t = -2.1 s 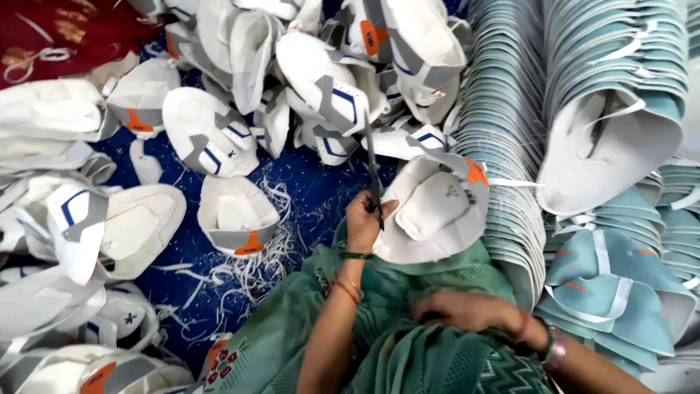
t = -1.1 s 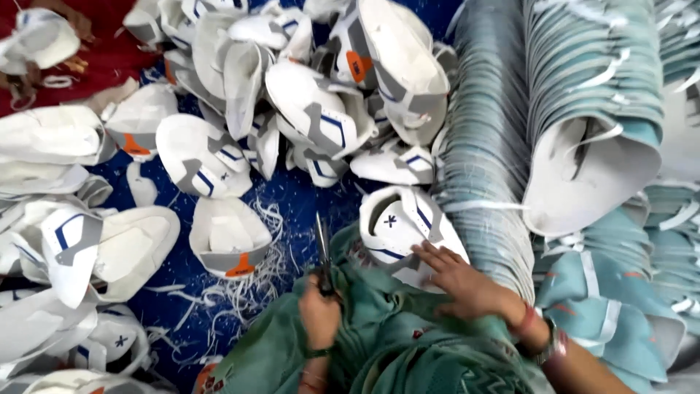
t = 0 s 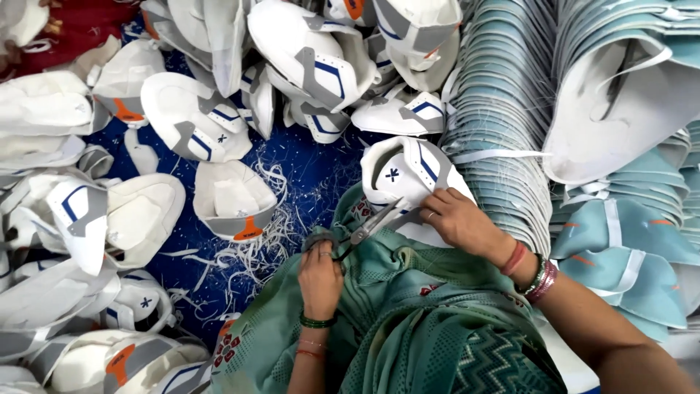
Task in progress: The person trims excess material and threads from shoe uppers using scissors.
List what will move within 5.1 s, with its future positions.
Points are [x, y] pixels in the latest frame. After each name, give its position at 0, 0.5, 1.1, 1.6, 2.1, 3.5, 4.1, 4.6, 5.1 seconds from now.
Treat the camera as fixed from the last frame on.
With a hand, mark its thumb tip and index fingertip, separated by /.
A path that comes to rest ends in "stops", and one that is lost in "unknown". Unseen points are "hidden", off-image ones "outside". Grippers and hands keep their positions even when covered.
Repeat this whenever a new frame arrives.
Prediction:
metal scissors with black handles: [359, 234] [377, 237] [384, 229] [391, 231] [361, 230] hidden [349, 253] [345, 261] [314, 266]
white shoe upper with grey, blue and orange trim: [413, 186] [413, 192] [412, 190] [413, 191] [415, 190] [407, 185] [299, 132] [303, 122] [296, 129]
left hand: [332, 261]/[328, 241] [344, 253]/[345, 236] [352, 247]/[351, 231] [359, 249]/[358, 241] [361, 269]/[354, 257] unknown
right hand: [435, 227]/[422, 217] [432, 210]/[432, 206] [450, 210]/[447, 199] [449, 206]/[449, 201] [439, 155]/[432, 144] [418, 160]/[411, 156] [361, 190]/[353, 166] [358, 208]/[352, 175] [358, 216]/[342, 190]

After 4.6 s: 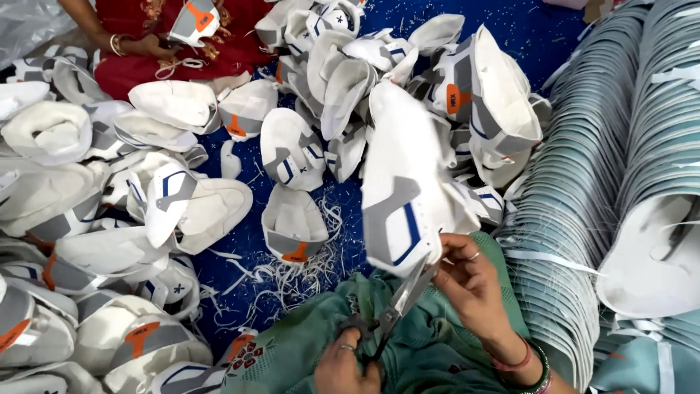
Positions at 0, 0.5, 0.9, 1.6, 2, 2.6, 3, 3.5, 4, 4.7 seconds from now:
metal scissors with black handles: [389, 317] [365, 312] [353, 318] [357, 317] [347, 311] [355, 309] [338, 320] [347, 321] [318, 316] [254, 273]
white shoe upper with grey, blue and orange trim: [407, 186] [399, 189] [412, 221] [417, 217] [432, 211] [431, 211] [432, 212] [419, 213] [401, 239] [374, 254]
left hand: [368, 363]/[355, 325] [332, 350]/[322, 315] [322, 350]/[314, 321] [316, 347]/[316, 323] [311, 347]/[303, 322] [318, 343]/[313, 317] [311, 351]/[302, 328] [311, 354]/[305, 325] [351, 348]/[341, 331] [320, 284]/[310, 279]
right hand: [432, 271]/[435, 241] [429, 279]/[421, 251] [441, 247]/[431, 243] [442, 250]/[429, 253] [439, 261]/[434, 255] [436, 270]/[433, 263] [438, 267]/[436, 260] [435, 267]/[433, 259] [445, 262]/[441, 244] [446, 254]/[409, 244]

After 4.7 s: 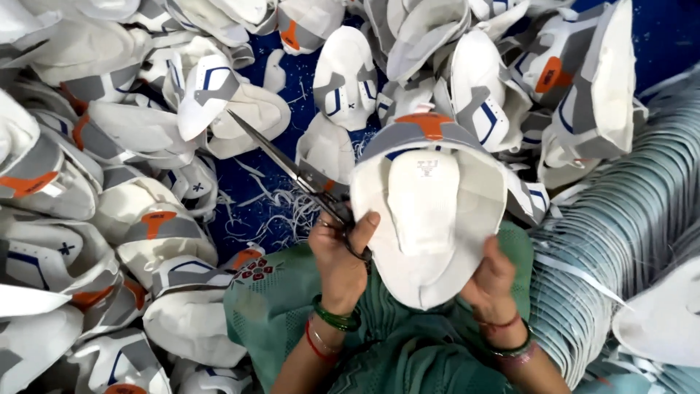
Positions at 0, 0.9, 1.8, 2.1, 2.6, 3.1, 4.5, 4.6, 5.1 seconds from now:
metal scissors with black handles: [307, 184] [355, 275] [316, 196] [287, 190] [303, 206] [392, 246] [302, 203] [297, 205] [306, 210]
white shoe upper with grey, blue and orange trim: [429, 208] [489, 161] [426, 259] [409, 245] [428, 235] [440, 223] [412, 217] [407, 218] [418, 226]
left hand: [371, 218]/[360, 209] [345, 300]/[342, 285] [365, 238]/[354, 222] [352, 229]/[334, 215] [344, 233]/[330, 216] [341, 259]/[346, 234] [345, 242]/[342, 233] [340, 236]/[338, 232] [338, 242]/[343, 240]
right hand: [501, 232]/[460, 210] [535, 190]/[505, 163] [495, 210]/[474, 200] [473, 242]/[470, 201] [476, 259]/[486, 212] [473, 258]/[484, 230] [471, 215]/[457, 207] [473, 216]/[460, 207] [481, 222]/[466, 216]

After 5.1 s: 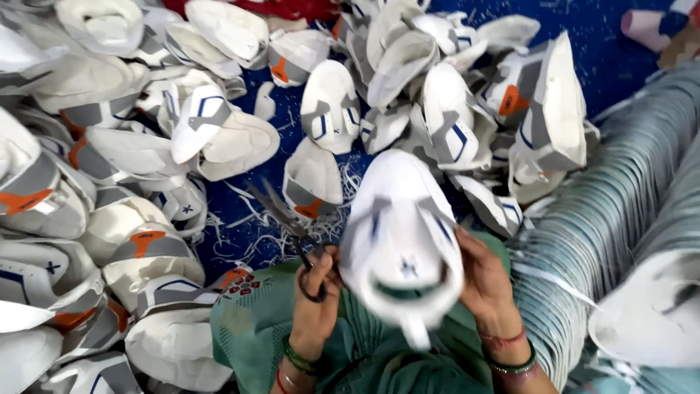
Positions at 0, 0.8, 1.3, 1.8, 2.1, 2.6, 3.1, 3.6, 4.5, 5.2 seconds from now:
metal scissors with black handles: [293, 230] outside outside [387, 330] [434, 289] [439, 233] [439, 256] [406, 269] [405, 294] [419, 288]
white shoe upper with grey, blue and orange trim: [312, 178] [312, 178] [361, 260] [532, 250] [576, 232] [630, 267] [550, 312] [473, 267] [480, 262] [478, 269]
white shoe upper with grey panels and blue stripes: [329, 106] [329, 106] [329, 106] [329, 106] [329, 106] [421, 182] [399, 174] stops
left hand: [325, 260]/[330, 257] outside unknown
right hand: [460, 235]/[446, 230] [369, 226]/[367, 210] [350, 255]/[368, 256] [559, 242]/[545, 237] [655, 245]/[637, 241] [698, 297]/[675, 298] [624, 252]/[607, 240] [503, 275]/[514, 264] [489, 303]/[484, 287] [484, 288]/[484, 286]

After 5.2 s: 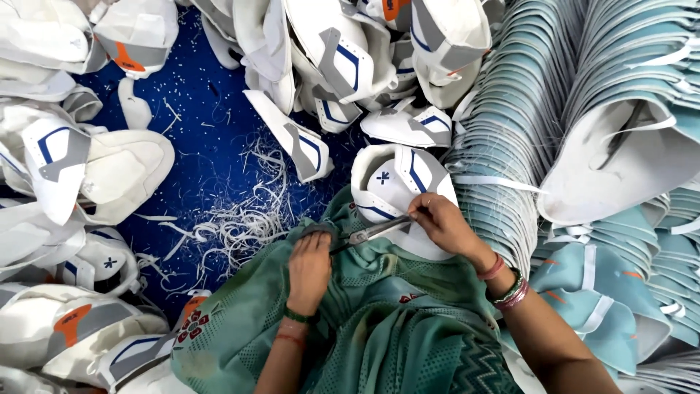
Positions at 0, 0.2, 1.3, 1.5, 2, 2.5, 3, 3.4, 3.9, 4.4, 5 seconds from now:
metal scissors with black handles: [357, 238] [356, 233] [354, 237] [338, 231] [325, 223] [352, 226] [356, 185] [335, 215] [338, 229] [340, 228] [358, 237]
white shoe upper with grey, blue and orange trim: [402, 197] [403, 195] [403, 191] [387, 177] [368, 174] [386, 179] [405, 173] [396, 177] [406, 178] [412, 178] [413, 179]
left hand: [325, 253]/[326, 235] [325, 251]/[326, 235] [334, 268]/[330, 250] [334, 262]/[327, 247] [328, 258]/[325, 247] [375, 244]/[357, 227] [367, 208]/[354, 203] [339, 249]/[324, 224] [321, 260]/[311, 239] [316, 256]/[315, 243] [327, 260]/[328, 246]
right hand: [414, 214]/[413, 211] [432, 195]/[430, 194] [473, 160]/[481, 153] [413, 175]/[420, 150] [336, 190]/[333, 183] [413, 161]/[405, 131] [460, 169]/[459, 159] [383, 209]/[377, 198] [389, 190]/[389, 189] [410, 196]/[403, 191] [406, 194]/[407, 192]

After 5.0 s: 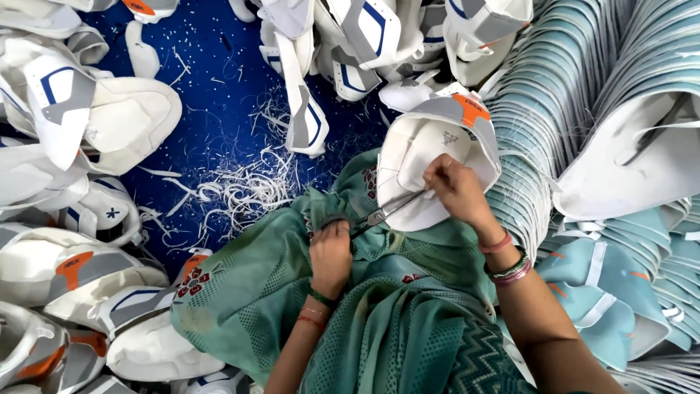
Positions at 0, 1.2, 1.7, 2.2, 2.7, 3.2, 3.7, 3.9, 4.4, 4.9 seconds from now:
metal scissors with black handles: [375, 217] [208, 147] [279, 211] [320, 226] [308, 217] [300, 231] [334, 240] [370, 254] [378, 239] [364, 247]
white shoe upper with grey, blue and orange trim: [437, 162] [349, 122] [393, 87] [423, 70] [458, 48] [444, 72] [447, 85] [448, 77] [434, 90] [420, 105]
left hand: [342, 237]/[343, 223] [297, 168]/[275, 165] [326, 236]/[311, 232] [323, 265]/[302, 238] [287, 260]/[267, 237] [310, 260]/[290, 239] [350, 262]/[341, 248] [371, 292]/[365, 259] [368, 280]/[366, 258] [358, 281]/[356, 258]
right hand: [429, 175]/[431, 174] [405, 286]/[389, 272] [445, 121]/[412, 103] [477, 108]/[445, 82] [508, 121]/[490, 85] [498, 128]/[476, 92] [461, 145]/[427, 119] [472, 137]/[443, 120] [476, 140]/[443, 122] [468, 136]/[429, 127]

